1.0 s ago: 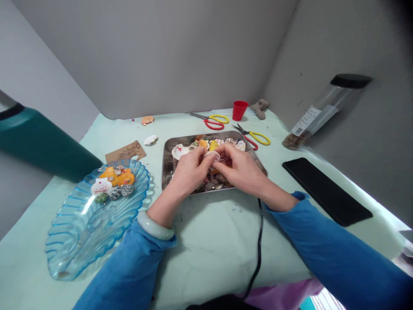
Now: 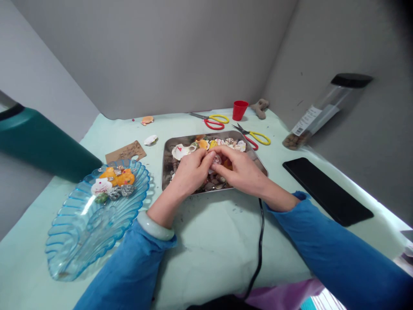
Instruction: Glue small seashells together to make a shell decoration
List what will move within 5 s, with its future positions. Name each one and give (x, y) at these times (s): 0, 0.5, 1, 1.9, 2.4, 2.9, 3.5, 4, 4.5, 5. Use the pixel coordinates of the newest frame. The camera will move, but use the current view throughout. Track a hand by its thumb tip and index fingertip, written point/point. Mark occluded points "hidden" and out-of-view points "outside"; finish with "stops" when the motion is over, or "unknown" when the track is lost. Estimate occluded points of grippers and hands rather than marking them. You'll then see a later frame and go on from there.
right hand: (215, 164)/(209, 156) (216, 162)/(213, 154) (217, 162)/(216, 158) (217, 158)/(216, 151) (217, 157)/(220, 156) (217, 156)/(218, 154) stops

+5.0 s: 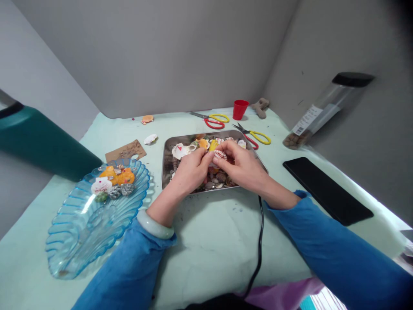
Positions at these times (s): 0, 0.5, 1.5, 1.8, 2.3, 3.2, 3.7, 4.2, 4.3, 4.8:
small white seashell piece with brown speckles: (219, 156) (219, 157) (219, 154) (217, 153) (216, 155) (215, 161) (215, 165) stops
left hand: (215, 153)/(209, 166) (215, 155)/(209, 168) (215, 151)/(207, 165) (215, 153)/(212, 161) (215, 153)/(214, 160) (216, 153)/(212, 163) stops
right hand: (216, 157)/(217, 155) (217, 159)/(215, 157) (217, 156)/(217, 153) (219, 152)/(220, 151) (220, 154)/(213, 143) (220, 156)/(217, 153) (220, 156)/(216, 155) stops

